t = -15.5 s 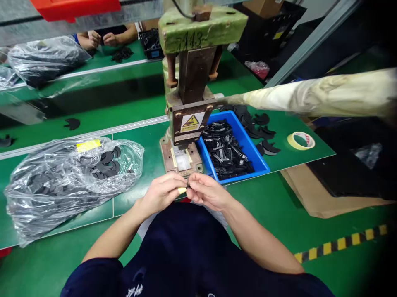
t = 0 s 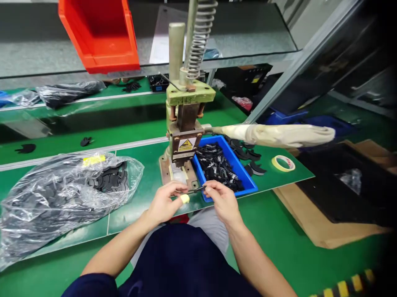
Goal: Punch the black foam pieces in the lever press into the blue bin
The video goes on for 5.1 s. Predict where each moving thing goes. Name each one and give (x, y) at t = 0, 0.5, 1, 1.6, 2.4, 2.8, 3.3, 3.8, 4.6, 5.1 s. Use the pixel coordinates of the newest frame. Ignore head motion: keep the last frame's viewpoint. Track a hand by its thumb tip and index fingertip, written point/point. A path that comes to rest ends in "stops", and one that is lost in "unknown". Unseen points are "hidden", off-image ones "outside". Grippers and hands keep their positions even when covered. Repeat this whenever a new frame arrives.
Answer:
tape-wrapped press lever: (264, 134) (264, 134) (264, 134) (264, 134) (264, 134) (267, 137) (222, 168) stops
thin black plastic strip: (196, 190) (193, 194) (189, 197) (188, 196) (174, 170) (177, 168) (178, 168) hidden hidden hidden
curved black foam piece: hidden hidden hidden hidden hidden hidden hidden hidden (117, 172) (139, 177)
left hand: (186, 196)/(187, 190) (191, 197)/(188, 196) (185, 200)/(187, 196) (179, 198)/(182, 190) (169, 172)/(173, 173) (168, 175)/(176, 172) (168, 175)/(177, 172) (129, 179)/(131, 177) (120, 175)/(116, 171) (140, 178)/(140, 176)
right hand: (206, 186)/(204, 187) (195, 197)/(192, 194) (192, 200)/(192, 198) (187, 195)/(185, 197) (212, 191)/(209, 196) (266, 167)/(255, 139) (229, 198)/(225, 193) (234, 212)/(232, 197) (225, 202)/(230, 194) (221, 195)/(228, 195)

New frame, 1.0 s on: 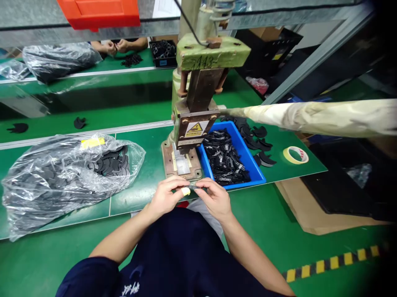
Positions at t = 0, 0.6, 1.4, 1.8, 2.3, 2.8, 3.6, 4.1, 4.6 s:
tape-wrapped press lever: (304, 116) (304, 116) (304, 116) (306, 121) (234, 158) (231, 153) stops
thin black plastic strip: (193, 186) (191, 185) (177, 156) (180, 154) (181, 155) hidden hidden hidden hidden
curved black foam piece: hidden hidden hidden hidden hidden hidden (116, 156) (140, 163) (161, 160)
left hand: (188, 189)/(191, 185) (182, 187)/(186, 179) (172, 158)/(175, 159) (170, 162)/(179, 159) (171, 162)/(180, 159) (129, 164)/(131, 162) (120, 160)/(115, 155) (140, 164)/(141, 162) (163, 163)/(162, 159)
right hand: (196, 190)/(196, 187) (191, 184)/(188, 186) (220, 182)/(215, 186) (308, 161)/(293, 122) (243, 193)/(237, 186) (244, 207)/(241, 189) (235, 195)/(240, 186) (231, 187)/(238, 188) (233, 187)/(237, 187)

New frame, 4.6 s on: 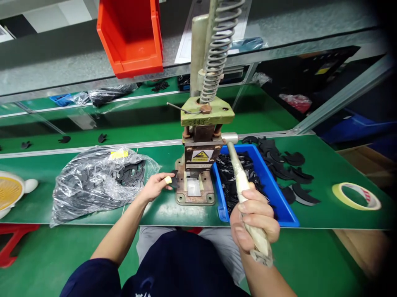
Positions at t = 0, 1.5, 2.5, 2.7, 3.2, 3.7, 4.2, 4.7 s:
curved black foam piece: (172, 177) (185, 182) (183, 181) (184, 182) (181, 179) stops
left hand: (173, 181)/(174, 176) (189, 178)/(183, 179) (188, 178)/(183, 174) (188, 178)/(185, 174) (164, 172)/(165, 171) (139, 176)/(140, 172) (144, 173)/(146, 169) (146, 183)/(148, 179)
right hand: (238, 223)/(245, 224) (242, 231)/(247, 225) (238, 228)/(246, 225) (238, 228)/(247, 225) (241, 230)/(251, 228) (235, 225)/(250, 228) stops

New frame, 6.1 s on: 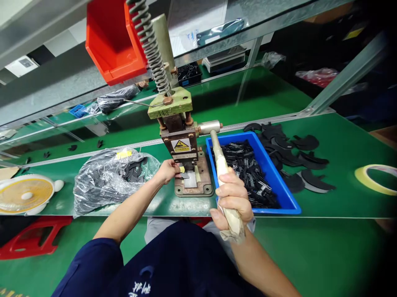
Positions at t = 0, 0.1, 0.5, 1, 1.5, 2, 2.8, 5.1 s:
tape-wrapped press lever: (222, 167) (222, 167) (223, 168) (222, 167) (268, 135) (268, 135) (268, 135) hidden
curved black foam piece: hidden hidden hidden (182, 176) (166, 178) (169, 192) (171, 205) (116, 141)
curved black foam piece: (182, 172) (183, 171) (184, 173) (182, 172) (167, 174) (171, 189) (172, 203) (115, 141)
left hand: (185, 170)/(179, 168) (185, 170)/(181, 167) (186, 169)/(185, 166) (185, 171)/(180, 169) (169, 175)/(167, 172) (167, 191)/(174, 186) (162, 202)/(168, 201) (122, 135)/(121, 137)
right hand: (211, 208)/(220, 206) (211, 207)/(220, 205) (212, 207)/(221, 207) (212, 206)/(221, 202) (194, 180)/(204, 164) (173, 198)/(174, 202) (174, 205)/(173, 206) unknown

